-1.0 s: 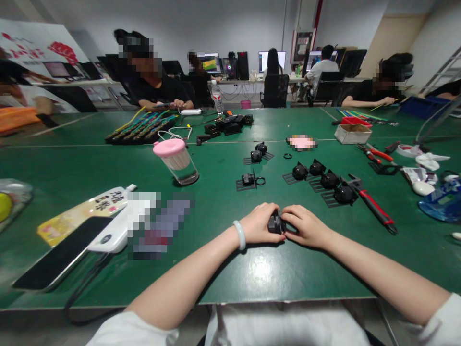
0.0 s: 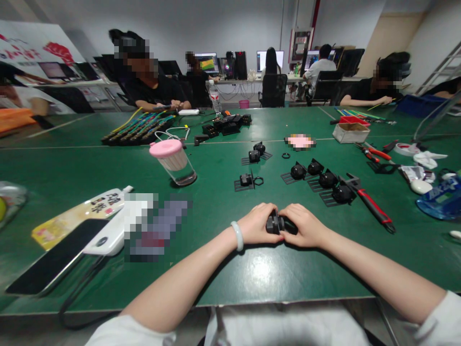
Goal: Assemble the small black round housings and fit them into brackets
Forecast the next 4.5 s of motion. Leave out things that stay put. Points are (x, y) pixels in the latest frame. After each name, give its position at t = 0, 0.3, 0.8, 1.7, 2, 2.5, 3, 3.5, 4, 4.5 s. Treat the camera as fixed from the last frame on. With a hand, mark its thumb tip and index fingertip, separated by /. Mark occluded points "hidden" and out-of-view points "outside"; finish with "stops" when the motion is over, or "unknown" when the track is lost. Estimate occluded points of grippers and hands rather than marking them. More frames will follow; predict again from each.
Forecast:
right hand: (283, 234)/(279, 220) (283, 235)/(279, 219) (284, 235)/(279, 219) (283, 234)/(279, 219) (284, 234)/(279, 219) (282, 235)/(278, 219) (280, 235)/(276, 219) (278, 234)/(274, 220) (274, 228)/(275, 221) (276, 231)/(275, 215)

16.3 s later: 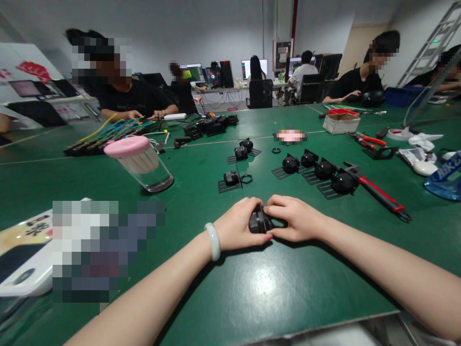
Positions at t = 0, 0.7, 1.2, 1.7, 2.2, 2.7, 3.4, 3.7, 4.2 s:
black round housing with bracket and ring nut: (259, 221) (259, 222) (259, 221) (259, 221) (259, 220) (259, 222) (259, 221) (259, 221) (275, 221)
left hand: (271, 238)/(266, 212) (272, 237)/(266, 214) (271, 237)/(267, 212) (269, 236)/(266, 212) (270, 236)/(266, 211) (270, 237)/(265, 212) (270, 239)/(264, 214) (271, 235)/(266, 212) (287, 234)/(280, 215)
right hand: (272, 234)/(268, 223) (275, 236)/(270, 226) (277, 239)/(274, 233) (278, 242)/(273, 235) (277, 239)/(271, 232) (274, 224)/(268, 216) (275, 233)/(264, 215) (274, 235)/(263, 215) (285, 237)/(271, 214)

